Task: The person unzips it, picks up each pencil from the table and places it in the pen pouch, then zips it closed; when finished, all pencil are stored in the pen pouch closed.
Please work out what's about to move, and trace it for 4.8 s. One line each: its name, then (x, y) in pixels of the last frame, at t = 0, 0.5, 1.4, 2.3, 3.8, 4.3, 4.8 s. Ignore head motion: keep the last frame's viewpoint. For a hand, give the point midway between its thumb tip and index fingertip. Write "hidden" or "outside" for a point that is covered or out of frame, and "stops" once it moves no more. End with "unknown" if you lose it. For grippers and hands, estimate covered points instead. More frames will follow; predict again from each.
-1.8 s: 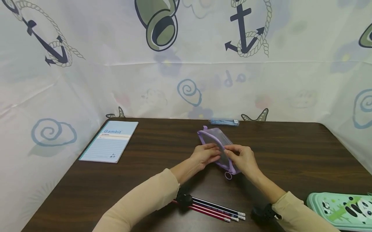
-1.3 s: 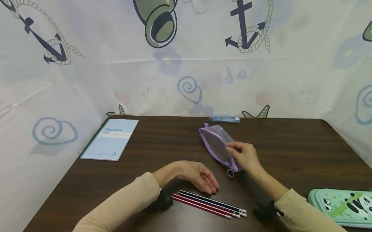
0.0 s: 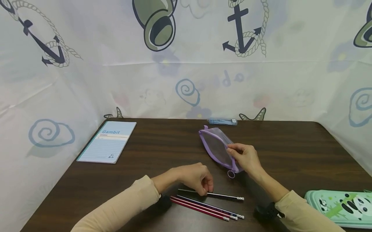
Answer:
black pencil: (210, 194) (200, 162) hidden hidden hidden hidden hidden
dark blue pencil: (210, 206) (210, 206) (210, 206) (210, 206) (211, 203) (209, 197) (197, 172)
left hand: (202, 192) (196, 161) (209, 147) (215, 150) (201, 198) (198, 195) (189, 173)
right hand: (222, 148) (223, 147) (216, 150) (214, 151) (221, 149) stops

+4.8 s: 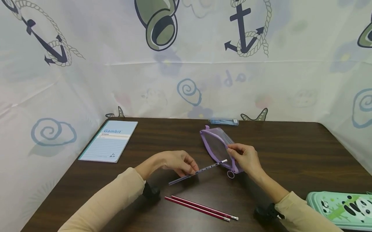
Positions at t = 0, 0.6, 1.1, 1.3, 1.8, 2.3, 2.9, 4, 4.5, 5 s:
dark blue pencil: (198, 172) (209, 155) (216, 153) (218, 153) hidden hidden hidden hidden hidden hidden
red pencil: (205, 207) (205, 207) (205, 207) (205, 207) (205, 207) (205, 207) (205, 207) (208, 206) (209, 200) (199, 177)
left hand: (190, 172) (204, 151) (209, 148) (212, 147) (213, 149) (216, 151) (212, 177) (200, 201) (199, 198) (192, 177)
right hand: (222, 148) (218, 150) (216, 151) (216, 151) (216, 152) (215, 151) (220, 150) stops

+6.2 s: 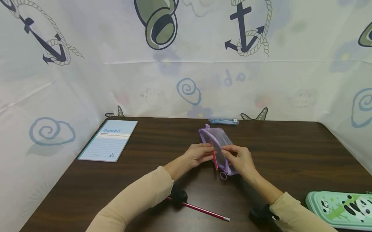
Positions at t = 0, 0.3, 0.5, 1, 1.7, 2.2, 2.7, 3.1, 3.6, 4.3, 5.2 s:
red pencil: (214, 154) (218, 156) (220, 157) (222, 159) hidden hidden hidden hidden hidden hidden hidden
red pencil: (197, 209) (197, 209) (197, 209) (197, 209) (197, 209) (197, 209) (197, 209) (196, 209) (198, 211) (202, 207) (202, 166)
left hand: (208, 147) (211, 146) (213, 146) (215, 147) (216, 149) (215, 172) (195, 203) (194, 208) (194, 210) (197, 205) (199, 161)

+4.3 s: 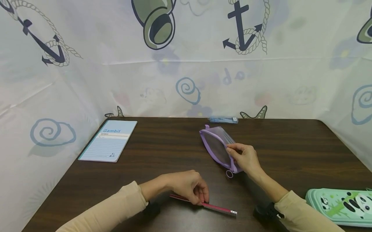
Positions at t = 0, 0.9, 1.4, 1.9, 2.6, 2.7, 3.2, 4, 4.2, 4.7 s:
red pencil: (203, 204) (203, 164) (213, 154) (217, 156) (222, 158) (222, 157) hidden hidden hidden hidden
left hand: (198, 203) (199, 159) (206, 147) (207, 145) (212, 147) (213, 147) (215, 147) (200, 141) (190, 135) (187, 134)

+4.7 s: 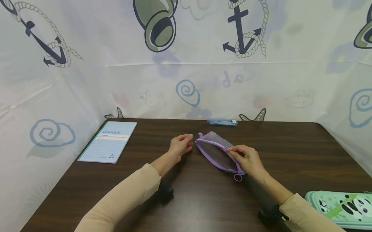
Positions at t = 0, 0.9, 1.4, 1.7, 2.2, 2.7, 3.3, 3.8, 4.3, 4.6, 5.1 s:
purple mesh pen pouch: (220, 153) (219, 153) (217, 153) (217, 150) (216, 150) (215, 149) (214, 149) (215, 148) (215, 146) stops
left hand: (187, 136) (191, 143) (190, 144) (189, 142) (186, 142) (184, 143) (181, 143) (181, 144) (186, 139) (219, 159) (228, 167)
right hand: (224, 152) (225, 153) (225, 154) (226, 154) (230, 151) (238, 155) (237, 155) (236, 156) (236, 154) stops

